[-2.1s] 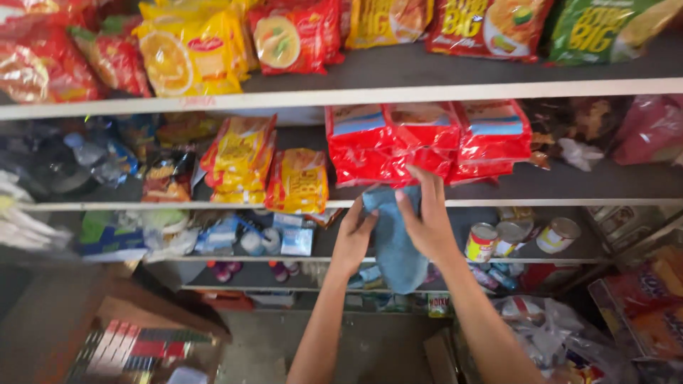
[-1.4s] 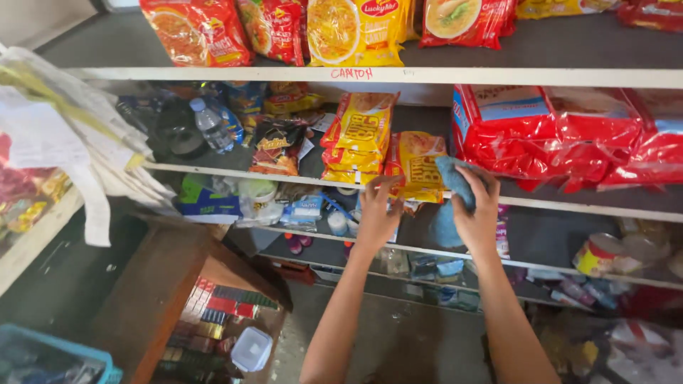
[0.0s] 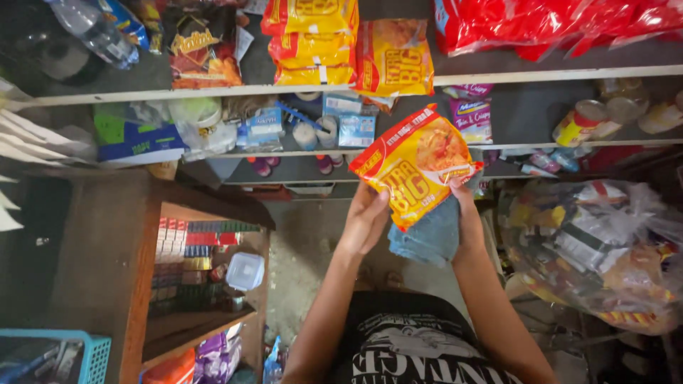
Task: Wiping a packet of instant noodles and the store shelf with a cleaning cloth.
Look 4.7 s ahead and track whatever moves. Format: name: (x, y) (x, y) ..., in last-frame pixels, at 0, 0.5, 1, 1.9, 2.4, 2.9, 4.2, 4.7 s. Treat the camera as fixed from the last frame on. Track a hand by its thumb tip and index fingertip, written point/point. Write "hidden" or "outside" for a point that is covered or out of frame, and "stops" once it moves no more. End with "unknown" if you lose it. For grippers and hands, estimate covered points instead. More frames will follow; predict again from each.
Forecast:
blue cleaning cloth: (429, 235) (418, 242) (442, 247) (442, 243) (459, 202) (383, 177) (415, 193) (431, 194)
yellow Xtra Big noodle packet: (416, 165) (415, 170) (405, 188) (399, 206) (366, 190) (390, 186) (395, 201) (373, 164)
left hand: (386, 192)/(383, 162) (372, 186)/(383, 177) (355, 193)/(367, 186) (350, 203)/(364, 189) (317, 190)/(348, 179) (355, 190)/(381, 180) (366, 192)/(393, 179) (320, 172)/(354, 152)
right hand: (455, 180)/(433, 163) (444, 204)/(434, 184) (450, 197)/(446, 187) (447, 196)/(435, 193) (486, 170)/(469, 167) (376, 206)/(360, 184) (410, 188)/(403, 161) (426, 217)/(406, 189)

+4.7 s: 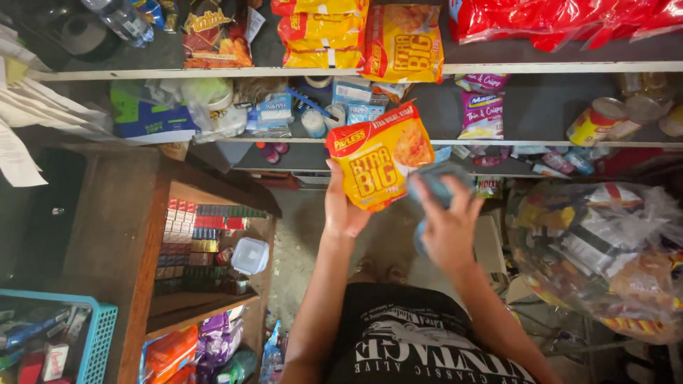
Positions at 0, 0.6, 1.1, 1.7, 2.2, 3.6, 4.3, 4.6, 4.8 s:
blue cleaning cloth: (438, 190) (457, 246) (448, 238) (422, 185) (404, 189) (420, 178) (425, 186) (404, 189) (423, 195)
yellow Xtra Big noodle packet: (381, 157) (408, 195) (401, 173) (405, 165) (388, 159) (384, 178) (392, 198) (383, 193) (388, 196)
left hand: (328, 162)/(362, 144) (329, 181)/(386, 181) (406, 204)/(399, 175) (392, 196)/(401, 176) (363, 172)/(398, 167) (396, 203)/(390, 175) (402, 225)/(402, 195) (390, 223)/(377, 157) (393, 224)/(393, 183)
right hand: (431, 213)/(413, 183) (456, 175)/(451, 159) (464, 166)/(455, 150) (396, 210)/(388, 182) (394, 219)/(381, 196) (403, 196)/(390, 162) (416, 170)/(403, 143) (390, 200)/(381, 170) (411, 190)/(400, 159)

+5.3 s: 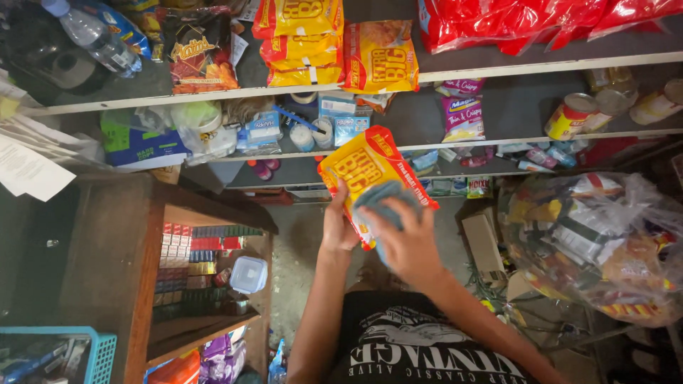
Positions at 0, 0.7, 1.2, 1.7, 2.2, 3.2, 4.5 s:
blue cleaning cloth: (382, 205) (382, 192) (385, 201) (417, 246) (446, 227) (406, 188) (396, 191)
yellow Xtra Big noodle packet: (371, 179) (374, 169) (365, 174) (409, 177) (394, 193) (380, 200) (385, 196)
left hand: (341, 181)/(363, 170) (344, 187)/(374, 177) (350, 186)/(374, 171) (373, 192)/(375, 160) (345, 178)/(385, 163) (349, 184)/(383, 171) (355, 185)/(384, 170)
right hand: (378, 234)/(361, 213) (369, 218)/(352, 201) (355, 223)/(387, 163) (405, 206)/(422, 163) (425, 196)/(430, 162) (392, 180)/(390, 146) (363, 218)/(353, 189)

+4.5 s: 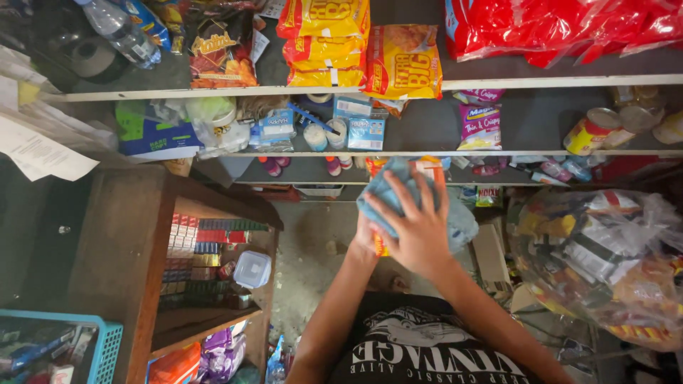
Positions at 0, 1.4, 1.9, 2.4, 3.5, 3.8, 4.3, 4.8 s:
blue cleaning cloth: (411, 201) (420, 220) (393, 218) (420, 208) (404, 209) (406, 216) (435, 242) (454, 215)
yellow Xtra Big noodle packet: (397, 203) (387, 232) (391, 185) (384, 214) (382, 192) (383, 197) (407, 199) (393, 204)
left hand: (367, 190)/(397, 176) (384, 218)/(398, 216) (353, 182)/(390, 181) (369, 191)/(388, 181) (366, 181)/(391, 169) (361, 186)/(371, 165) (378, 188)/(364, 167) (371, 206)/(386, 194)
right hand: (376, 226)/(367, 196) (406, 203)/(399, 179) (378, 249)/(367, 225) (399, 188)/(404, 160) (372, 229)/(404, 183) (375, 226)/(404, 181) (420, 208)/(431, 184) (450, 197)/(458, 180)

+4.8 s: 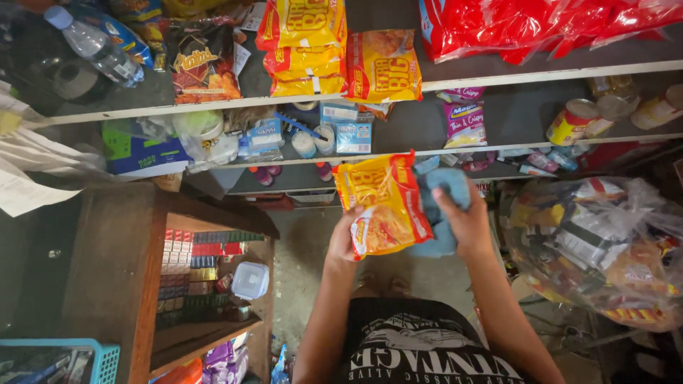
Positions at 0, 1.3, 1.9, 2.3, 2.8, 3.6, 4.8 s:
blue cleaning cloth: (442, 211) (402, 222) (403, 229) (401, 233) (414, 224) (408, 202) (417, 218)
yellow Xtra Big noodle packet: (382, 205) (389, 206) (378, 207) (373, 208) (383, 219) (371, 176) (353, 145)
left hand: (361, 208)/(374, 195) (360, 197)/(386, 193) (368, 219)/(376, 201) (373, 231)/(372, 198) (376, 230)/(383, 201) (361, 184)/(375, 164) (320, 131)/(338, 119)
right hand: (436, 194)/(443, 177) (390, 223)/(385, 203) (400, 231)/(394, 212) (393, 216)/(389, 202) (407, 195)/(401, 181) (404, 173)/(405, 158) (416, 167)/(412, 156)

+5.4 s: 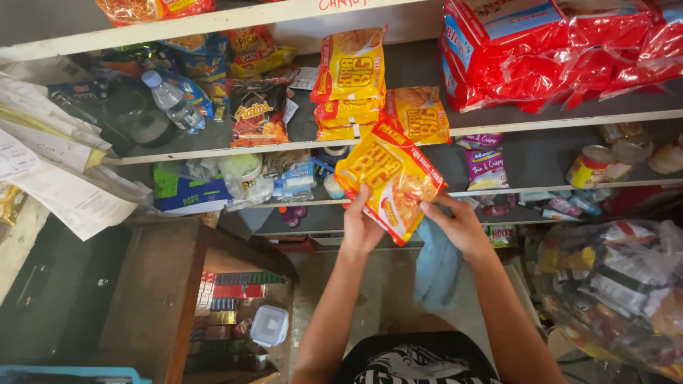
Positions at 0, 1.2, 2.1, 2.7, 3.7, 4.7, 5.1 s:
blue cleaning cloth: (438, 261) outside outside outside (673, 131) (433, 127) (452, 139)
yellow Xtra Big noodle packet: (390, 179) outside outside outside outside hidden hidden
yellow Xtra Big noodle packet: (417, 115) (417, 115) (417, 115) (417, 115) (417, 115) (412, 112) (418, 133)
left hand: (363, 184)/(380, 167) outside outside outside (593, 108)/(613, 35) (402, 143)/(408, 121) (414, 159)/(419, 148)
right hand: (424, 207)/(421, 203) outside outside outside (639, 72)/(646, 25) (424, 154)/(429, 106) (438, 166)/(443, 133)

